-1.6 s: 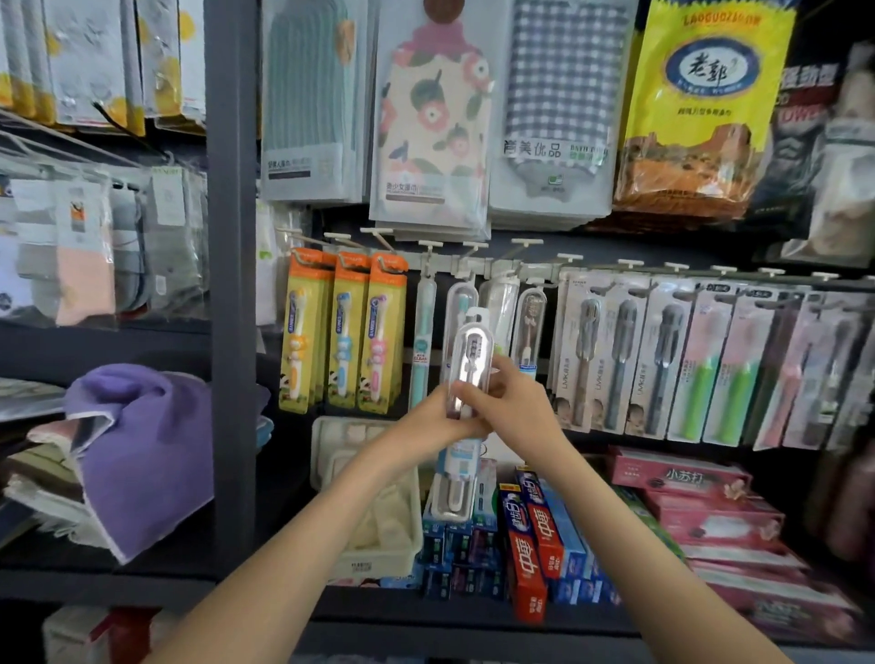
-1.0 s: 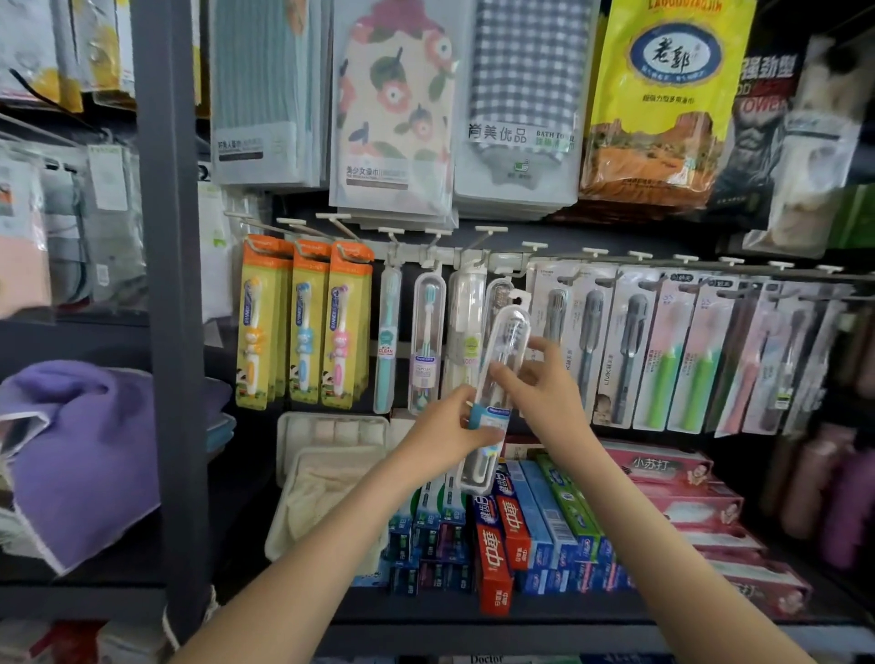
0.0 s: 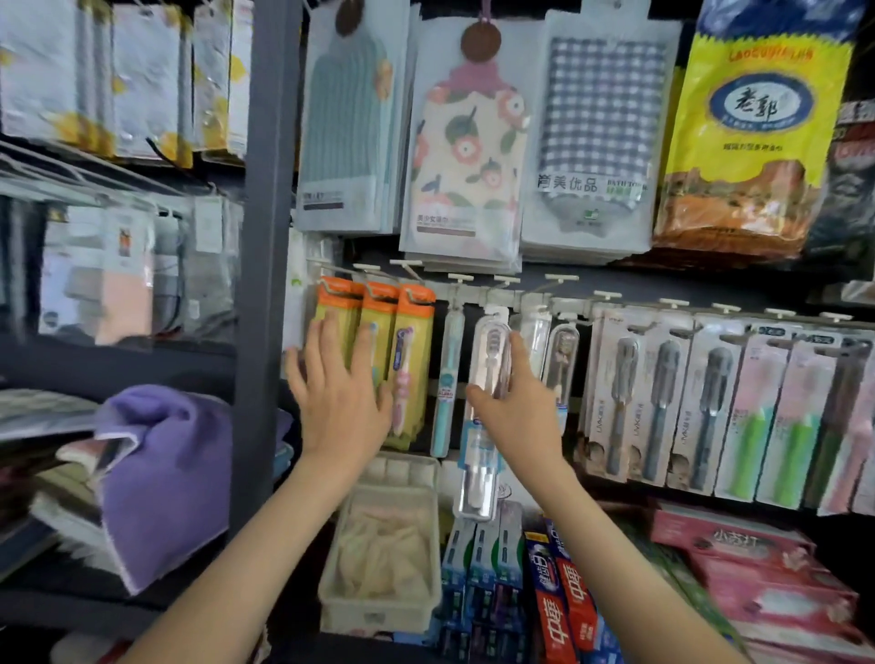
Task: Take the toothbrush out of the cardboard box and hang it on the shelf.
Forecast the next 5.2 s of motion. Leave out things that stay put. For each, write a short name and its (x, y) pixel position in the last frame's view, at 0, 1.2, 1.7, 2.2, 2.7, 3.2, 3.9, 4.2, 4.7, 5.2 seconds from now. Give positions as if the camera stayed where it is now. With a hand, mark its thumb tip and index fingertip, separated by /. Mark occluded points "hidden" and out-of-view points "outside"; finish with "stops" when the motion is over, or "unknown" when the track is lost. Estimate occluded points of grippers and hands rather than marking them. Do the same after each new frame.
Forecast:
clear-cased grey toothbrush with blue label: (483, 415) (564, 462) (551, 447) (539, 420) (501, 398) (489, 402) (490, 376) stops
clear-cased brown toothbrush with blue label: (561, 367) (561, 367) (561, 367) (561, 367) (561, 367) (561, 367) (561, 367) (557, 377) (575, 402) (599, 384)
left hand: (378, 384)/(358, 331) (493, 431)/(465, 385) (478, 430)/(458, 378) (468, 402)/(460, 346) (359, 355)/(334, 297) (398, 370)/(383, 322) (482, 447)/(475, 381) (503, 454)/(494, 383) (491, 460)/(514, 388) (482, 423)/(474, 351)
right hand: (471, 380)/(518, 322) (547, 452)/(572, 423) (533, 428)/(561, 395) (516, 398)/(547, 347) (490, 373)/(532, 326) (480, 373)/(522, 329) (563, 407)/(586, 388) (541, 396)/(582, 374) (554, 410)/(568, 400) (564, 394)/(596, 371)

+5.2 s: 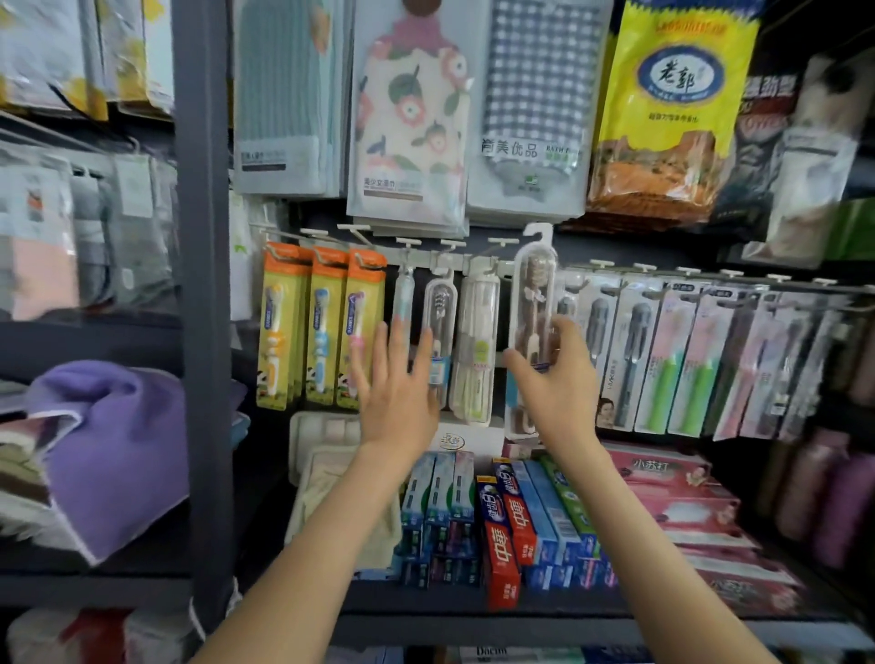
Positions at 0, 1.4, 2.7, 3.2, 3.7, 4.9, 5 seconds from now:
clear-cased brown toothbrush with blue label: (529, 335) (421, 337) hidden hidden hidden (422, 325) (422, 325)
orange toothbrush in white-backed case: hidden hidden hidden hidden outside (332, 537) (342, 489)
slim beige toothbrush pack with teal label: hidden hidden hidden hidden outside (384, 558) (397, 515)
left hand: (434, 379)/(423, 313) (349, 404)/(340, 339) outside outside outside (364, 556)/(368, 552) (372, 508)/(377, 504)
right hand: (506, 349)/(534, 327) (423, 351)/(461, 324) outside outside outside (380, 559)/(364, 576) (389, 507)/(367, 525)

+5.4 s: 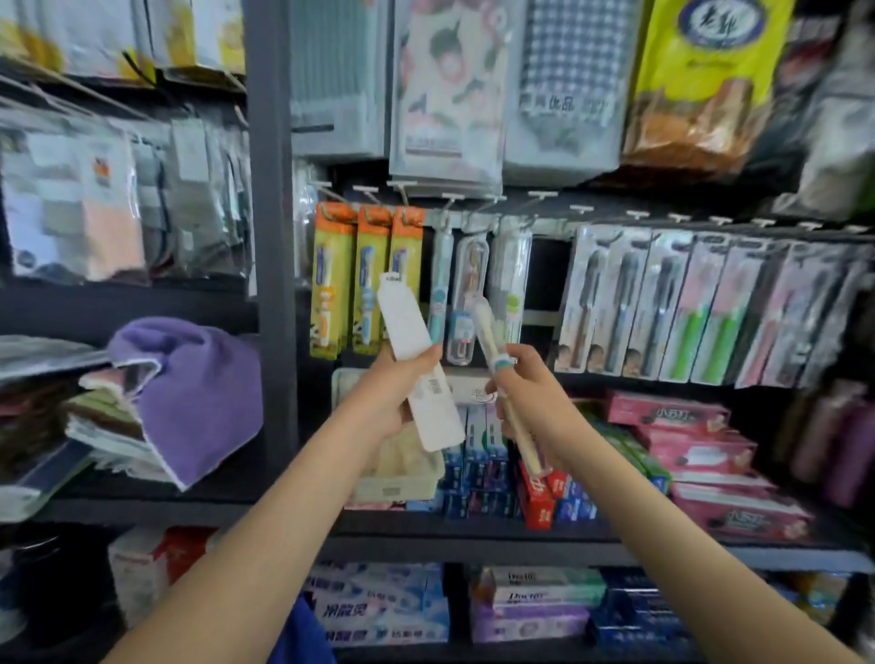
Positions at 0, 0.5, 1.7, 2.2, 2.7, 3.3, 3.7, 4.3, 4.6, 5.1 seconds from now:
orange toothbrush in white-backed case: (418, 364) (388, 325) (359, 338) (345, 342) (371, 332) (317, 342) (338, 333) (344, 349) (374, 357) (495, 325)
slim beige toothbrush pack with teal label: (506, 383) (472, 310) (453, 315) (431, 307) (442, 308) (431, 302) (436, 301) (450, 305) (436, 302) (436, 312)
left hand: (442, 349)/(432, 343) (417, 291)/(392, 308) (365, 310)/(377, 307) (347, 317)/(360, 313) (390, 305)/(389, 297) (331, 301)/(335, 307) (354, 298)/(354, 296) (361, 317)/(360, 308) (397, 326)/(392, 318) (486, 293)/(452, 277)
right hand: (492, 367)/(488, 352) (462, 291)/(472, 243) (440, 292)/(465, 251) (426, 292)/(456, 257) (437, 298)/(454, 280) (418, 298)/(437, 296) (427, 295)/(441, 293) (442, 323)/(465, 309) (435, 311)/(449, 307) (488, 269)/(484, 273)

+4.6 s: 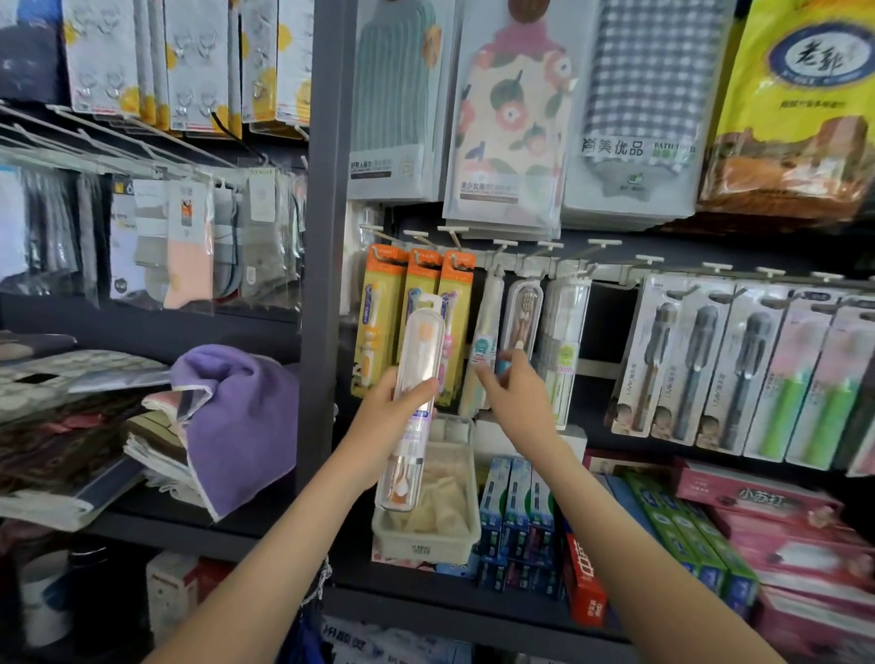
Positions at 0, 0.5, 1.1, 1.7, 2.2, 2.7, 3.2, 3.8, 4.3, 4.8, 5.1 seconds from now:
orange toothbrush in white-backed case: (412, 404) (546, 378) (541, 366) (540, 369) (527, 363) (513, 345) (528, 311) stops
left hand: (436, 375)/(432, 364) (535, 345)/(499, 324) (495, 354)/(495, 278) (499, 351)/(495, 280) (498, 358)/(495, 280) (489, 377)/(489, 296) outside/(509, 654) outside outside outside outside
right hand: (479, 360)/(495, 354) (539, 319)/(534, 322) (536, 296)/(559, 268) (532, 301)/(559, 272) (515, 313)/(545, 274) (507, 328)/(547, 292) outside/(540, 614) outside outside outside outside

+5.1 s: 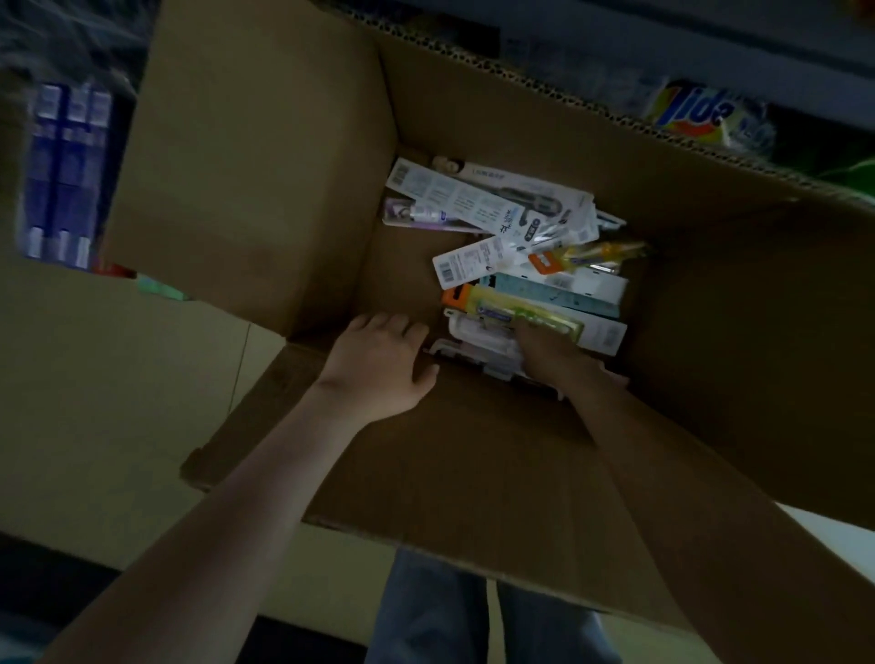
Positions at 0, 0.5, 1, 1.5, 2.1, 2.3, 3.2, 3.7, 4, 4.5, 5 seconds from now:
clear-cased toothbrush with green label: (495, 340) (544, 231) hidden hidden hidden hidden hidden hidden hidden hidden hidden
left hand: (443, 355)/(428, 316) (564, 307)/(516, 280) unknown
right hand: (527, 354)/(519, 317) (570, 312)/(576, 236) unknown

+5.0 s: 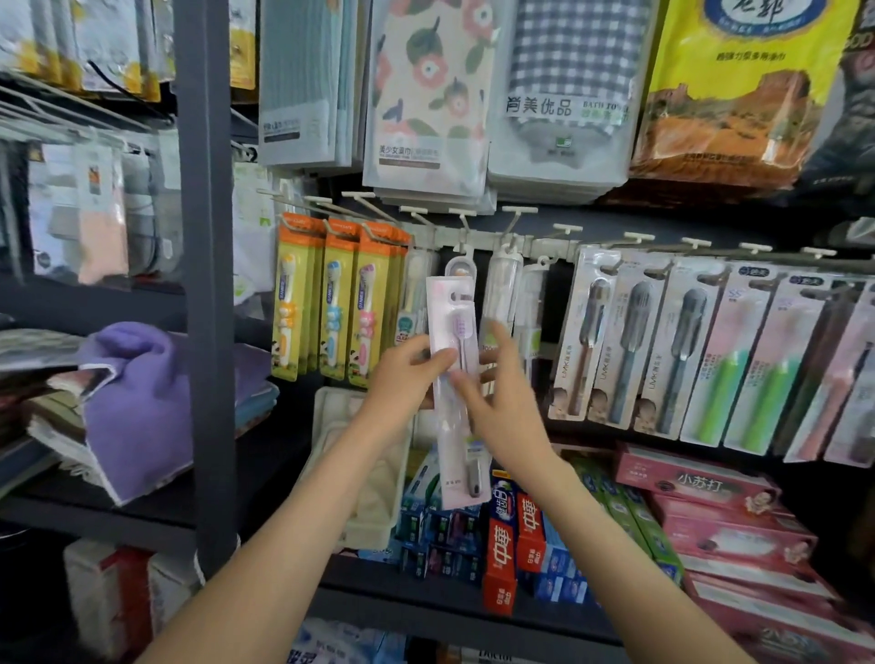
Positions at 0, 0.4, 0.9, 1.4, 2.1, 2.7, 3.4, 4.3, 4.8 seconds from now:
purple toothbrush on pink card: (458, 392) (528, 386) (653, 406) (777, 425) outside outside outside hidden hidden
left hand: (456, 348)/(465, 342) (501, 354)/(510, 355) (638, 461)/(654, 438) (759, 478)/(758, 451) (850, 411)/outside (847, 382)/outside (820, 391)/(867, 314) outside outside
right hand: (453, 368)/(486, 314) (498, 392)/(544, 323) (660, 384)/(677, 411) (742, 418)/(785, 422) outside outside (865, 371)/outside outside outside

